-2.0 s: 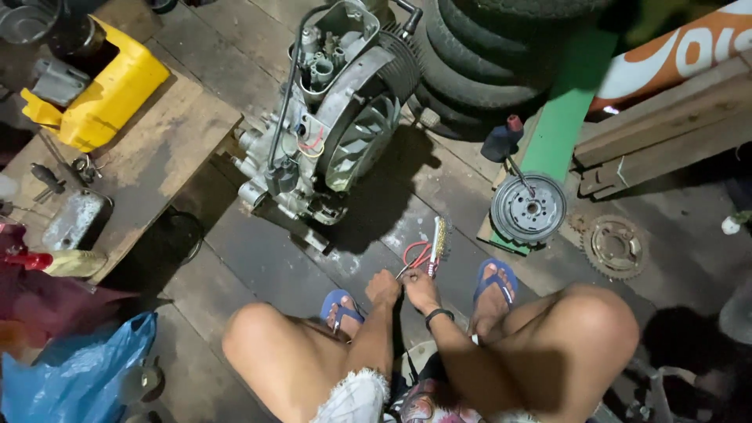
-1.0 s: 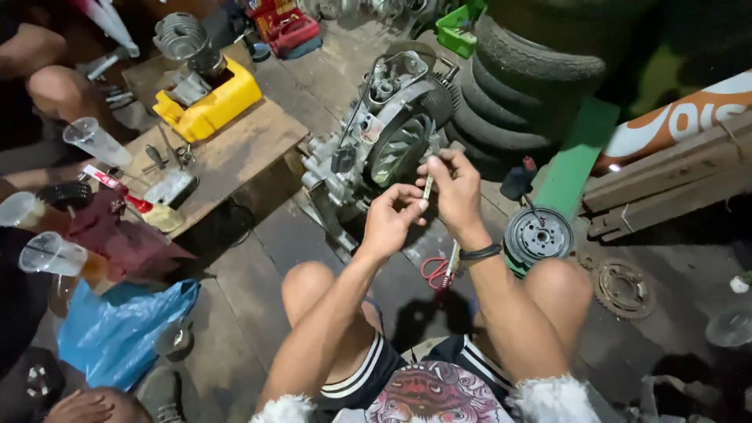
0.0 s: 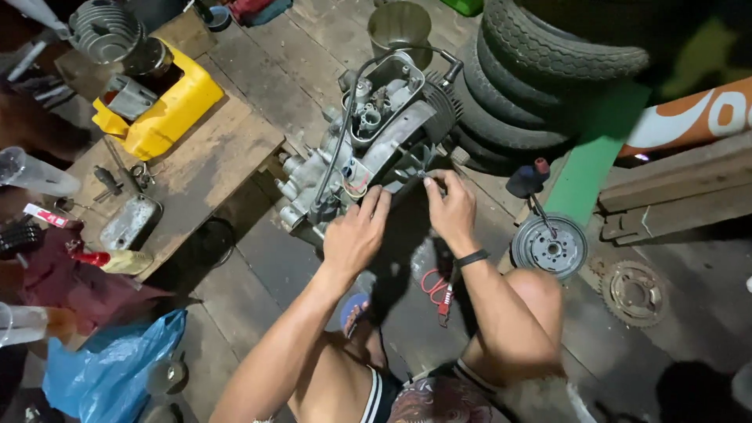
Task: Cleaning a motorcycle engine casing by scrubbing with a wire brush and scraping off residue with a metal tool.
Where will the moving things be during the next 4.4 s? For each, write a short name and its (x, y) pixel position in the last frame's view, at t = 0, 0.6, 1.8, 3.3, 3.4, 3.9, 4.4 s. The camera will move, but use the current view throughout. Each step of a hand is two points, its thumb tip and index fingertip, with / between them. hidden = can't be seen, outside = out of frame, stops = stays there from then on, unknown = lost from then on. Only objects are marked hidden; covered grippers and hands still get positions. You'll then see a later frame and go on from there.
small flat metal scraper: (422, 175) (419, 164) (416, 176) (408, 182) (420, 175) (419, 181) (423, 189)
left hand: (376, 208)/(384, 188) (378, 194)/(384, 188) (374, 205)/(379, 203) (370, 208)/(374, 206) (372, 216)/(375, 210) (371, 217)/(374, 214) (364, 223)/(371, 211)

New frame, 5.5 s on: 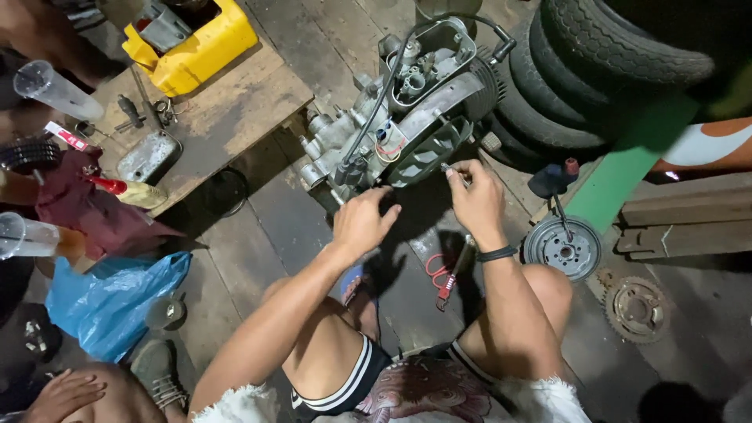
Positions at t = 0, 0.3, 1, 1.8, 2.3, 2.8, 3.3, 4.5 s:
small flat metal scraper: (450, 170) (451, 167) (468, 167) (463, 161) (453, 154) (474, 162) (458, 164) (448, 154)
left hand: (392, 208)/(388, 190) (394, 200)/(392, 193) (415, 201)/(410, 163) (400, 211)/(396, 188) (406, 218)/(400, 187) (404, 214)/(394, 182) (403, 209)/(399, 178) (397, 202)/(398, 180)
right hand: (450, 176)/(455, 172) (450, 173)/(456, 169) (468, 173)/(472, 168) (461, 167)/(463, 164) (450, 162)/(456, 163) (474, 172)/(481, 166) (463, 173)/(465, 168) (448, 165)/(452, 162)

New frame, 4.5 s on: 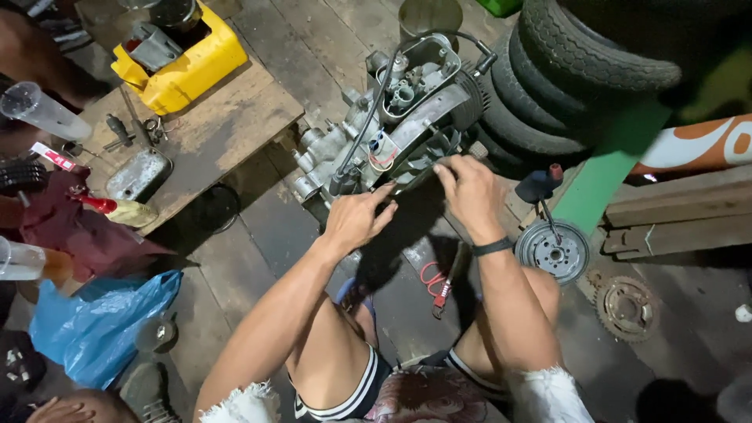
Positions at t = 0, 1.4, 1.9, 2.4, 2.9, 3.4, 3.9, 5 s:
right hand: (438, 173)/(441, 170) (432, 166)/(439, 164) (426, 163)/(436, 162) (430, 161)/(442, 161) (436, 161)/(445, 162) (436, 163)/(442, 161) (435, 162)/(445, 160) (443, 159)/(446, 165)

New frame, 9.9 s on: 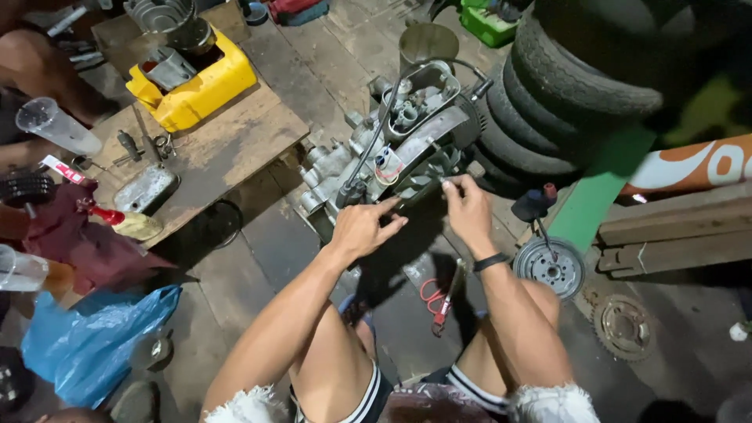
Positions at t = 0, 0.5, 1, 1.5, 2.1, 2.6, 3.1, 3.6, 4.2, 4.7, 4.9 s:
small flat metal scraper: (443, 180) (443, 182) (443, 181) (456, 194) (470, 184) (438, 181) (467, 189) (478, 190) (472, 188) (472, 191) (477, 193)
left hand: (399, 224)/(398, 204) (401, 224)/(399, 205) (402, 222)/(398, 204) (400, 222)/(397, 203) (399, 222)/(396, 203) (398, 221)/(395, 202) (398, 220)/(395, 202) (398, 219)/(395, 202) (405, 220)/(395, 198) (423, 213)/(412, 175) (424, 208)/(416, 171)
right hand: (447, 186)/(448, 186) (447, 189)/(449, 187) (448, 184)/(449, 184) (466, 195)/(469, 197) (478, 188)/(471, 191) (441, 188)/(451, 193) (476, 191)/(479, 195) (488, 199)/(497, 202) (484, 200)/(487, 198) stops

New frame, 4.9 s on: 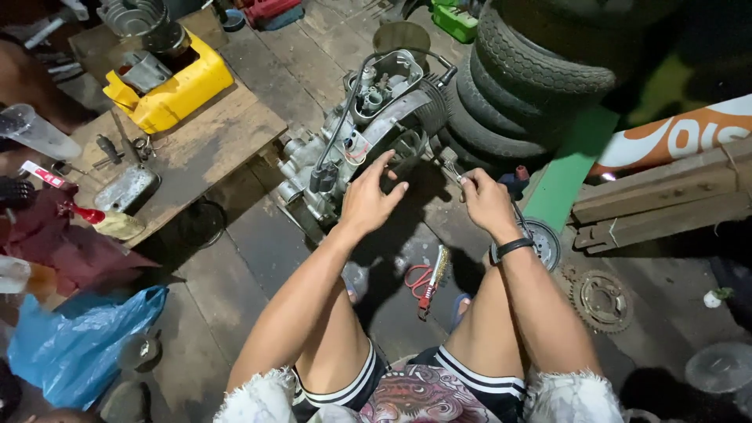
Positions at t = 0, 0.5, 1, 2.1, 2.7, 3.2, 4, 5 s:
small flat metal scraper: (454, 175) (451, 183) (457, 177) (449, 153) (435, 156) (434, 158) (433, 175) (436, 170)
finned engine flywheel fan: (402, 156) (390, 166) (390, 166) (407, 150) (407, 148) stops
right hand: (466, 183)/(464, 182) (464, 191)/(462, 189) (468, 188)/(468, 183) (455, 162)/(455, 164) (434, 160)/(440, 157) (433, 160)/(436, 163) (433, 156)/(434, 158) (440, 151)/(441, 154)

